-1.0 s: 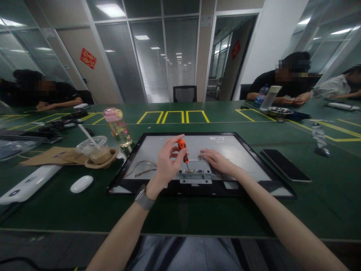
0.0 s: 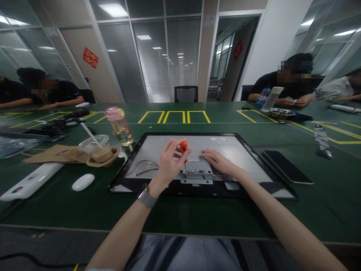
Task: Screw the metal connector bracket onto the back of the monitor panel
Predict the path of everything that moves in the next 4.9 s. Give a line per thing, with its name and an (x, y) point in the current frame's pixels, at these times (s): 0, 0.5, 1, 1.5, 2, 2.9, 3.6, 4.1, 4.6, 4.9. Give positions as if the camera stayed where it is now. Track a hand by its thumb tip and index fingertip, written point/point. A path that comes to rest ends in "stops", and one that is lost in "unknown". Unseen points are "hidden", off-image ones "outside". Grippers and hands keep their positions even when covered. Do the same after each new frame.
orange and black screwdriver: (185, 157) (184, 157) (182, 155) (184, 162) (190, 164) (185, 157) stops
left hand: (190, 150)/(187, 141) (190, 151)/(184, 142) (189, 148)/(183, 141) (190, 157)/(190, 149) (195, 163)/(198, 154) (188, 149)/(190, 142) (187, 151)/(187, 143) (187, 153)/(191, 138) (185, 154)/(192, 138) (190, 155)/(190, 144)

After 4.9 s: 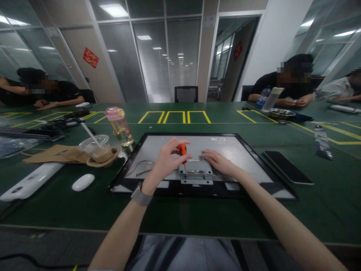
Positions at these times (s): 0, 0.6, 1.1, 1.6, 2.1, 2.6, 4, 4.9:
left hand: (191, 155)/(191, 144) (190, 157)/(190, 145) (189, 155)/(186, 144) (188, 152)/(191, 141) (187, 153)/(191, 141) (184, 150)/(191, 140) (187, 154)/(194, 141) (189, 158)/(194, 144)

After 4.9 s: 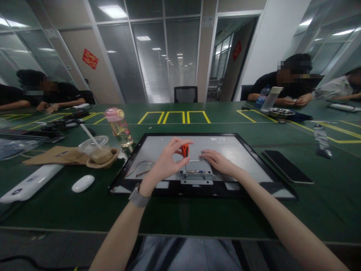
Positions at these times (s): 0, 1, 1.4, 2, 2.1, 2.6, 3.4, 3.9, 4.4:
orange and black screwdriver: (186, 158) (184, 158) (184, 157) (185, 156) (183, 156) (190, 156) (198, 160) (228, 188) (234, 190)
left hand: (188, 158)/(193, 144) (187, 157)/(191, 146) (184, 157)/(191, 142) (186, 155)/(191, 139) (185, 154)/(190, 138) (191, 154)/(189, 138) (198, 158)/(199, 144) (205, 166)/(214, 157) (230, 206)/(238, 202)

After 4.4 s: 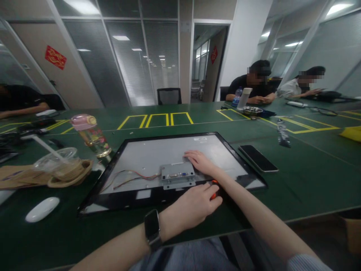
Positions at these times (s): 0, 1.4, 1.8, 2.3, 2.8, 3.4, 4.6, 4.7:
orange and black screwdriver: (215, 188) (159, 151) (156, 151) (158, 152) (159, 151) (160, 153) (158, 153) (161, 158)
left hand: (212, 205)/(220, 199) (155, 144)/(148, 137) (154, 144)/(147, 137) (156, 145)/(150, 138) (157, 146)/(151, 138) (158, 147)/(152, 139) (156, 147)/(153, 135) (164, 151)/(161, 138)
right hand: (188, 158)/(183, 158) (197, 178)/(198, 181) (192, 178)/(191, 180) (191, 181)/(190, 183) (193, 180)/(191, 183) (192, 181)/(190, 183) (194, 161)/(192, 164) (191, 154)/(189, 156)

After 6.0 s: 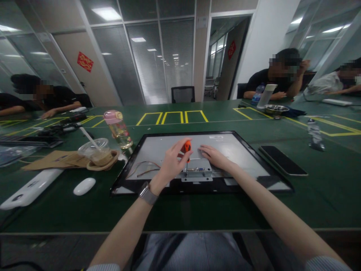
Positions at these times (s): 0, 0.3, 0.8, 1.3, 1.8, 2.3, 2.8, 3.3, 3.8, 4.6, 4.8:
orange and black screwdriver: (187, 154) (184, 153) (182, 154) (181, 155) (183, 154) (182, 155) (182, 155) (179, 157) (184, 157) stops
left hand: (191, 152)/(191, 140) (185, 148)/(186, 138) (179, 145)/(185, 140) (176, 143)/(183, 139) (181, 146)/(186, 139) (183, 148)/(185, 139) (183, 148)/(185, 139) (185, 149)/(183, 145) (186, 150)/(188, 145) (179, 145)/(186, 140) (184, 148)/(186, 143)

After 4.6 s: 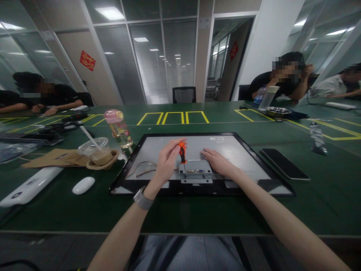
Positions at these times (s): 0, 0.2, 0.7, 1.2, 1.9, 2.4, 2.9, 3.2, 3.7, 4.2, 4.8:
left hand: (179, 146)/(187, 141) (184, 149)/(186, 144) (180, 147)/(185, 143) (180, 148)/(188, 142) (184, 150)/(187, 144) (183, 150)/(189, 146) (182, 149)/(189, 147) (180, 146)/(188, 140) (179, 147)/(188, 141) (181, 149)/(189, 140) (187, 152)/(189, 145)

